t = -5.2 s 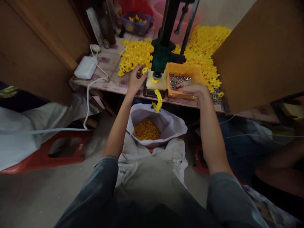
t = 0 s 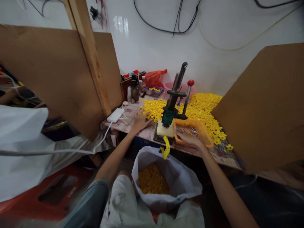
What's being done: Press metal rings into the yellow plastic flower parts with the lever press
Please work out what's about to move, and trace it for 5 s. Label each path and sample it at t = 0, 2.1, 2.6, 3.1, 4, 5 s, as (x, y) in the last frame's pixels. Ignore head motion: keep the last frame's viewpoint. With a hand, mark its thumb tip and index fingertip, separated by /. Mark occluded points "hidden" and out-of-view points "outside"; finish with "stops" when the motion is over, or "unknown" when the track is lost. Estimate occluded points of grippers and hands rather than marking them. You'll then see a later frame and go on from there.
press lever with red knob: (188, 95) (188, 95) (188, 95) (188, 95) (188, 95) (196, 88)
yellow plastic flower part: hidden hidden hidden (136, 125) (163, 130) (162, 130)
left hand: (151, 118)/(148, 110) (144, 108)/(144, 106) (138, 106)/(140, 104) (138, 127)/(138, 125) (163, 132)/(162, 129) (164, 131)/(162, 122)

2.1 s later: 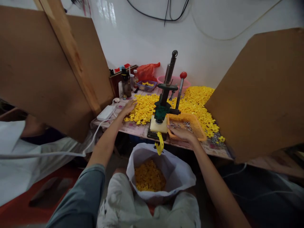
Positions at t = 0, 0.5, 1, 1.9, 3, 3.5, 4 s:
press lever with red knob: (181, 89) (181, 89) (181, 89) (181, 89) (189, 80) (180, 88) (180, 88)
yellow plastic flower part: hidden hidden (129, 122) (156, 126) (156, 126) (154, 127) (156, 168)
left hand: (136, 103)/(137, 102) (130, 102)/(132, 100) (130, 124)/(131, 122) (156, 128)/(155, 124) (158, 127)/(155, 118) (157, 126)/(155, 120) (149, 138)/(149, 137)

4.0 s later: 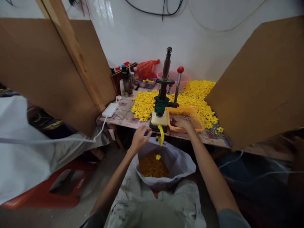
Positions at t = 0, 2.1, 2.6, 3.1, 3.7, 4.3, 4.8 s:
press lever with red knob: (179, 82) (188, 86) (179, 84) (179, 84) (179, 84) (179, 84) (180, 78)
yellow plastic flower part: hidden hidden hidden (151, 112) (155, 116) (157, 120) (158, 118)
left hand: (151, 131)/(151, 130) (154, 118)/(153, 115) (149, 122)/(148, 119) (152, 112)/(152, 111) (157, 118)/(157, 114) (158, 123)/(159, 120) (159, 121)/(158, 116)
right hand: (175, 124)/(172, 124) (192, 79)/(181, 90) (175, 122)/(174, 124) (173, 123)/(175, 126) (163, 118)/(163, 119) (159, 122)/(158, 122) (184, 62)/(173, 74)

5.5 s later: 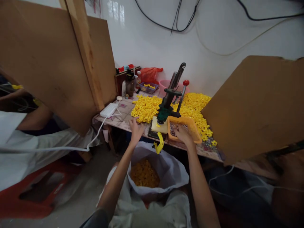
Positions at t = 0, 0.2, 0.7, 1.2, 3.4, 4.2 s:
press lever with red knob: (183, 94) (183, 94) (183, 94) (183, 94) (189, 100) (180, 93)
left hand: (141, 123)/(140, 118) (142, 126)/(140, 119) (138, 121)/(138, 119) (138, 124)/(137, 123) (157, 124)/(154, 119) (148, 121)/(144, 122)

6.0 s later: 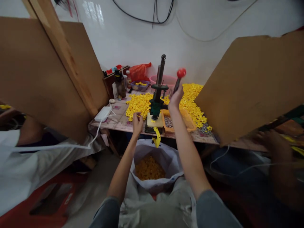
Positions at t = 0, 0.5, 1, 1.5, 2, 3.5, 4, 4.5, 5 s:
press lever with red knob: (178, 82) (171, 87) stops
yellow plastic flower part: hidden hidden hidden (148, 116) (153, 121) (150, 121) hidden hidden hidden
left hand: (142, 116)/(142, 114) (144, 118)/(143, 115) (142, 117)/(142, 115) (150, 117)/(149, 115) (153, 124)/(152, 122) (154, 122)/(152, 116) (140, 125)/(139, 123) (136, 121)/(135, 117) (144, 116)/(142, 114)
right hand: (177, 83)/(167, 92) (171, 121)/(172, 122) unknown

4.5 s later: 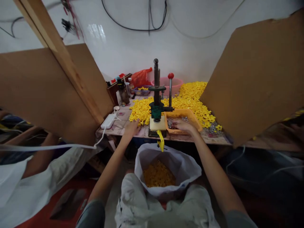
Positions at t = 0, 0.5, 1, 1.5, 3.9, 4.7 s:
yellow plastic flower part: hidden (144, 121) (153, 122) (155, 126) stops
left hand: (140, 126)/(139, 122) (147, 120)/(145, 118) (156, 123)/(155, 122) (157, 127)/(155, 126) (146, 119)/(144, 120) (148, 117)/(146, 116)

